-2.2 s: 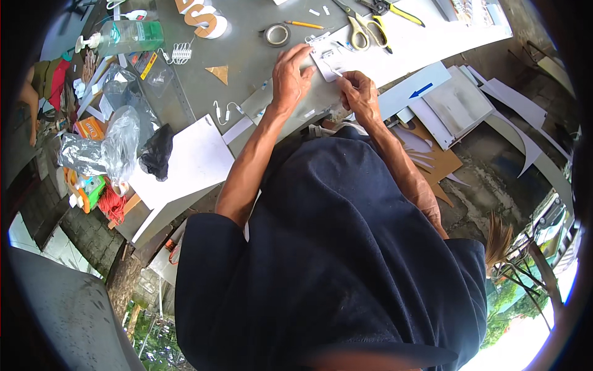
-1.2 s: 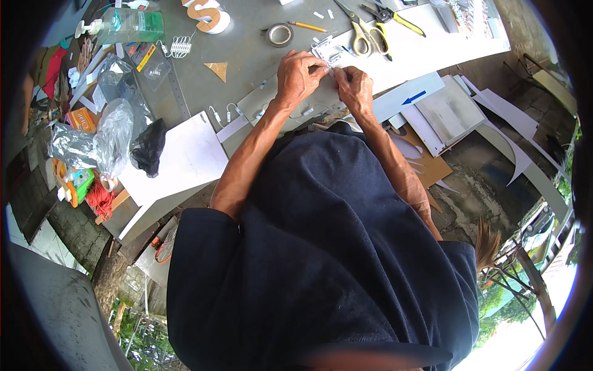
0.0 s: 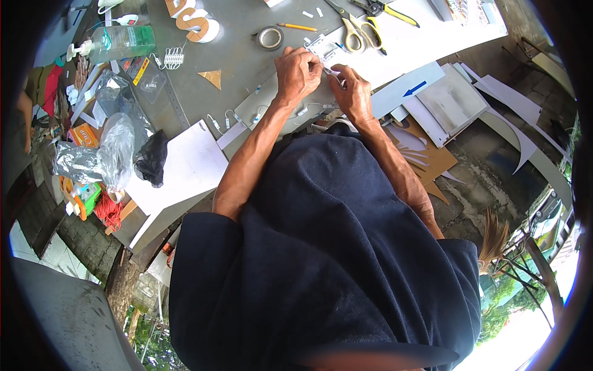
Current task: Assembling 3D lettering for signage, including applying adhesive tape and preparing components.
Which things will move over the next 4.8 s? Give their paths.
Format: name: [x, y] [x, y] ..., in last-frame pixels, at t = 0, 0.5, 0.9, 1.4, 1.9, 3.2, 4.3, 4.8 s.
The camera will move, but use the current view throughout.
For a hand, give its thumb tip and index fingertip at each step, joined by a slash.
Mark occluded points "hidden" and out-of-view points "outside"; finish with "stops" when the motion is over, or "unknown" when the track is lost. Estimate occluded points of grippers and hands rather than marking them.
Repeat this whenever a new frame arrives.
left hand: [319, 65]/[316, 65] [320, 65]/[319, 57] [324, 65]/[320, 58] [325, 67]/[320, 59] [324, 66]/[320, 60] [327, 62]/[321, 61] [324, 63]/[318, 60] [322, 61]/[320, 48]

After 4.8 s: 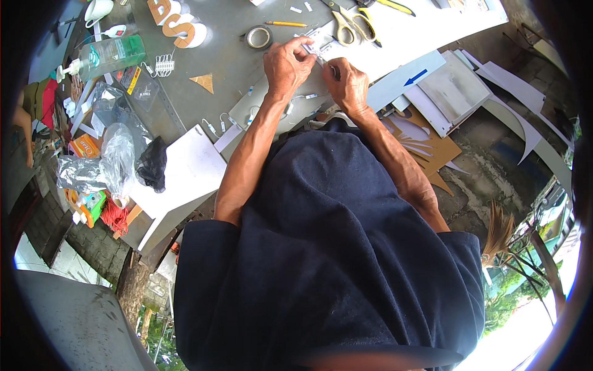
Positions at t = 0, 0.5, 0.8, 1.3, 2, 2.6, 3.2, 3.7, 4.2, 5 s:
white wired LED module string: [321, 61] [322, 61] [321, 60] [320, 60] [320, 59] [321, 60] [324, 59] [325, 60] [325, 65] [328, 84]
right hand: [326, 69]/[332, 66] [327, 67]/[333, 65] [326, 67]/[331, 66] [325, 68]/[330, 66] [325, 68]/[330, 66] [325, 67]/[330, 65] [326, 67]/[330, 65] [325, 68]/[329, 65] [330, 74]/[328, 62] [341, 88]/[340, 89]

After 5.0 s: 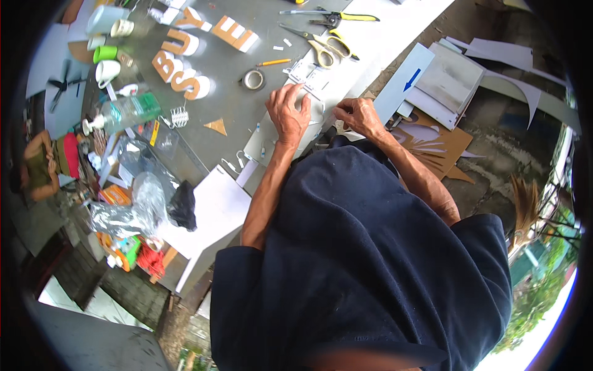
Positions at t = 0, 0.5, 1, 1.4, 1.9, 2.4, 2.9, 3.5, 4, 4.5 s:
white wired LED module string: [324, 108] [323, 104] [323, 94] [312, 98] [313, 92] [316, 91] [310, 92] stops
left hand: [309, 97]/[304, 85] [312, 99]/[308, 87] [314, 100]/[310, 89] [309, 96]/[306, 82] [308, 89]/[308, 83] [311, 89]/[308, 82] [308, 89]/[301, 86] [309, 90]/[301, 87] [309, 90]/[302, 87] [313, 93]/[314, 95]
right hand: [336, 108]/[337, 109] [326, 109]/[332, 105] [326, 96]/[327, 100] [316, 92]/[318, 98] [313, 91]/[319, 99] [322, 97]/[322, 91] [316, 99]/[315, 92] [316, 100]/[317, 95] [318, 98]/[319, 95] [319, 106]/[316, 100]

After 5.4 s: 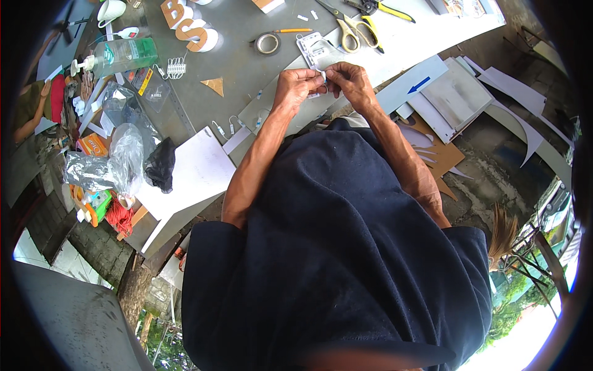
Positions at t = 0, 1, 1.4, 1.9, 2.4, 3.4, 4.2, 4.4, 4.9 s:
white hollow 3D letter shell: [317, 50] [317, 50] [317, 50] [317, 50] [322, 45] [325, 44] [332, 46] stops
white wired LED module string: [324, 78] [331, 68] [348, 64] [340, 63] [339, 73] [331, 62] stops
left hand: [323, 78]/[323, 76] [335, 67]/[334, 67] [343, 63]/[342, 62] [337, 65]/[338, 65] [318, 63]/[320, 44] [327, 62]/[332, 49] stops
right hand: [326, 71]/[325, 77] [354, 78]/[363, 72] [344, 68]/[352, 61] [345, 70]/[346, 63] [344, 80]/[345, 73] [336, 69]/[338, 68] stops

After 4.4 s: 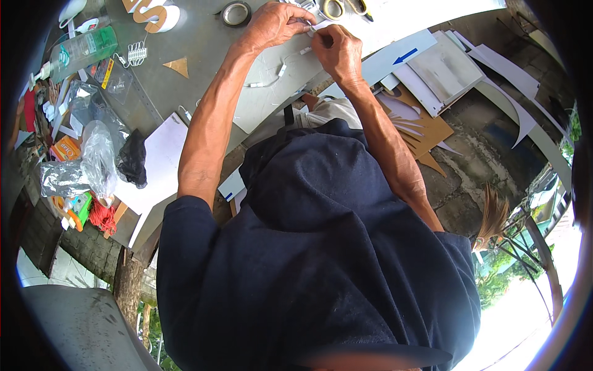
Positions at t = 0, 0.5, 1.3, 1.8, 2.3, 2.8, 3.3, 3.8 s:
white hollow 3D letter shell: [310, 12] [308, 12] [308, 15] [309, 15] [309, 17] [292, 29] [290, 32] [286, 27]
left hand: [306, 30]/[312, 21] [308, 28]/[313, 20] [303, 31]/[311, 19] [302, 31]/[309, 23] [306, 33]/[311, 25] [305, 42]/[302, 34] [307, 44]/[301, 32] [297, 40]/[299, 32]

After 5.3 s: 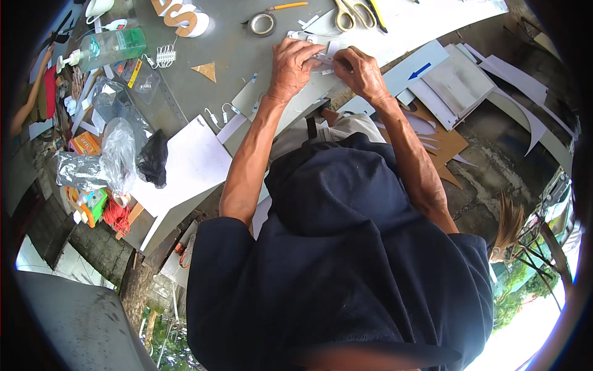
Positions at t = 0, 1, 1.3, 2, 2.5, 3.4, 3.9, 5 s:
right hand: [337, 65]/[338, 59] [333, 63]/[335, 59] [331, 63]/[332, 57] [335, 66]/[336, 56] [335, 66]/[335, 61] [337, 66]/[337, 59] [336, 69]/[331, 60] [338, 78]/[331, 66]

